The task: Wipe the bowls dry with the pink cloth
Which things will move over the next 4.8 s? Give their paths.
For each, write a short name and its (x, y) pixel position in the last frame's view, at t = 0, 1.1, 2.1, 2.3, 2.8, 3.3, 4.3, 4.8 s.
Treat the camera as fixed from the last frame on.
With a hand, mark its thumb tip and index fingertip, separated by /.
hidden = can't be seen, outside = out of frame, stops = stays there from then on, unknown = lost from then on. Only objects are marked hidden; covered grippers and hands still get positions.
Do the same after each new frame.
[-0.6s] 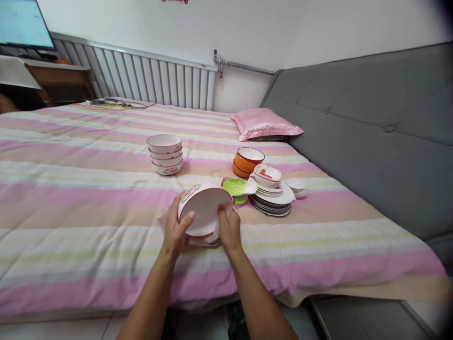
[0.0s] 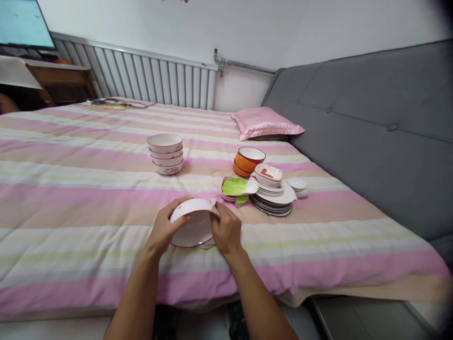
white bowl with red rim: (193, 222) (197, 209) (207, 209) (201, 212) (197, 216) (195, 216) (188, 216) (193, 211)
pink cloth: (213, 208) (203, 244) (215, 235) (222, 204) (214, 204) (214, 208) (209, 211) (216, 209)
left hand: (192, 215)/(193, 200) (180, 210)/(180, 195) (199, 207)/(196, 198) (194, 208)/(191, 197) (185, 204)/(190, 194) (180, 202)/(184, 194) (173, 213)/(173, 222) (176, 206)/(178, 216)
right hand: (215, 213)/(211, 203) (213, 206)/(205, 210) (228, 204)/(225, 199) (224, 209)/(222, 200) (218, 211)/(215, 203) (213, 208)/(211, 204) (209, 213)/(209, 210) (214, 208)/(211, 206)

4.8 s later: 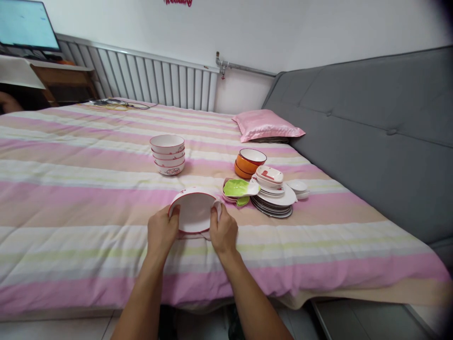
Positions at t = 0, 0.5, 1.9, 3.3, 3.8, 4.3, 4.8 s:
white bowl with red rim: (195, 212) (203, 205) (201, 214) (214, 201) (209, 207) (201, 211) (192, 205)
pink cloth: (217, 210) (223, 209) (223, 203) (232, 210) (228, 210) (221, 210) (217, 219)
left hand: (178, 206)/(179, 216) (191, 205)/(193, 218) (189, 208)/(187, 229) (208, 206)/(211, 218) (201, 206)/(200, 197) (186, 206)/(188, 197) (179, 203)/(181, 195)
right hand: (215, 209)/(212, 207) (221, 206)/(216, 205) (223, 209)/(220, 199) (225, 206)/(216, 211) (223, 207)/(216, 206) (216, 208)/(208, 208) (220, 207)/(211, 205)

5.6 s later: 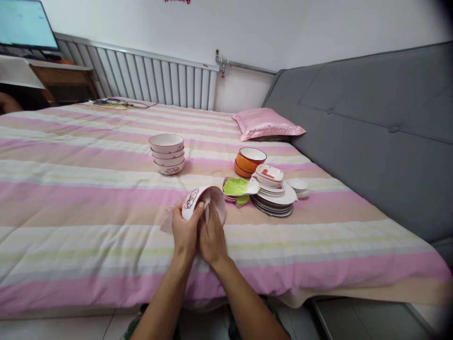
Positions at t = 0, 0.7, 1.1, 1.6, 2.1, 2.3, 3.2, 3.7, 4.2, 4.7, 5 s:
white bowl with red rim: (203, 204) (206, 203) (200, 206) (195, 204) (204, 204) (205, 204) (192, 205) (188, 204) (190, 208) (196, 211) (203, 215)
pink cloth: (212, 204) (220, 208) (210, 217) (213, 213) (219, 204) (221, 205) (209, 218) (215, 213) (204, 208) (212, 215) (215, 235)
left hand: (201, 203)/(191, 202) (208, 207)/(195, 200) (194, 201)/(188, 203) (190, 202)/(181, 200) (208, 210)/(192, 197) (209, 209)/(193, 198) (187, 201)/(178, 199) (184, 200)/(173, 198) (179, 200)/(175, 196) (185, 202)/(184, 197) (195, 207)/(193, 198)
right hand: (201, 214)/(203, 199) (201, 219)/(198, 198) (192, 230)/(178, 220) (190, 226)/(184, 215) (199, 219)/(195, 200) (201, 217)/(196, 197) (188, 232)/(173, 225) (188, 227)/(185, 211) (197, 221)/(205, 196) (216, 207)/(225, 189) (220, 204)/(220, 196)

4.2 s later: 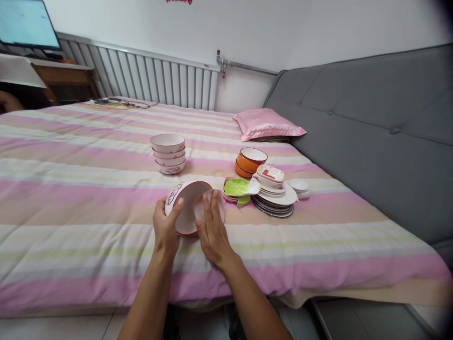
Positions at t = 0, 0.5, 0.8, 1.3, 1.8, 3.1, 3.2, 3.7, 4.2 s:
white bowl with red rim: (190, 208) (197, 211) (204, 215) (204, 214) (205, 210) (211, 207) (205, 210) (201, 212) (205, 205)
pink cloth: (205, 208) (213, 214) (216, 234) (215, 234) (212, 237) (217, 235) (215, 239) stops
left hand: (180, 199)/(176, 196) (186, 201)/(185, 196) (196, 206)/(194, 197) (194, 205)/(193, 197) (192, 206)/(190, 198) (202, 207)/(196, 198) (197, 207)/(193, 201) (182, 209)/(188, 202) (189, 204)/(193, 209)
right hand: (198, 221)/(206, 196) (217, 206)/(225, 189) (221, 204)/(221, 196) (219, 204)/(214, 203) (215, 207)/(211, 207) (230, 208)/(230, 196) (225, 214)/(226, 195) (221, 217)/(220, 195) (225, 213)/(226, 193)

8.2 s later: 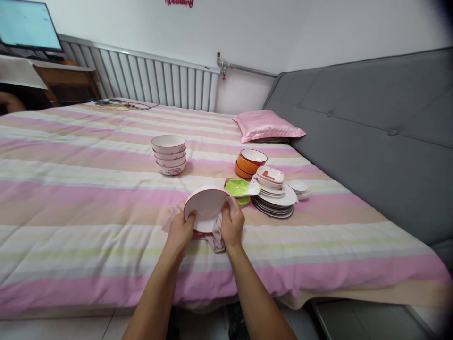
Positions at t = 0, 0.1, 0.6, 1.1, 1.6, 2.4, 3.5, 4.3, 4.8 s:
white bowl with red rim: (208, 211) (208, 210) (213, 202) (216, 208) (210, 211) (220, 204) (207, 213) (215, 205) (204, 202)
pink cloth: (218, 233) (218, 233) (215, 228) (221, 233) (220, 236) (218, 228) (218, 236) (218, 228) (216, 216)
left hand: (197, 211)/(198, 214) (198, 210)/(199, 214) (207, 208)/(206, 207) (204, 209)/(201, 213) (194, 210)/(197, 218) (210, 209)/(211, 212) (192, 213)/(196, 218) (205, 211)/(204, 210) (199, 208)/(197, 206)
right hand: (227, 204)/(226, 193) (228, 203)/(227, 193) (226, 205)/(221, 204) (234, 204)/(234, 194) (229, 209)/(228, 195) (232, 205)/(227, 204) (227, 211)/(226, 196) (228, 205)/(225, 202) (217, 207)/(212, 206)

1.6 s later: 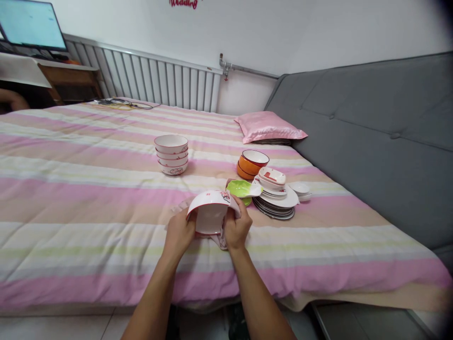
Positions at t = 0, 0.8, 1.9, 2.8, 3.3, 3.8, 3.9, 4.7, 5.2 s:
white bowl with red rim: (212, 211) (221, 204) (209, 213) (217, 205) (206, 202) (188, 196) (189, 196) (209, 207) (211, 206)
pink cloth: (222, 236) (219, 228) (220, 236) (219, 228) (218, 215) (216, 219) (217, 219) (222, 216) (215, 213)
left hand: (196, 210)/(199, 217) (212, 209)/(213, 211) (194, 213)/(198, 218) (207, 211)/(206, 210) (201, 208)/(199, 206) (189, 207)/(189, 205) (189, 207)/(189, 205) (196, 213)/(198, 220) (198, 214)/(197, 220)
right hand: (231, 209)/(230, 195) (233, 205)/(229, 204) (229, 211)/(228, 196) (230, 205)/(227, 202) (219, 207)/(214, 206) (227, 207)/(218, 211) (230, 206)/(221, 209) (229, 208)/(235, 200) (214, 209)/(221, 198)

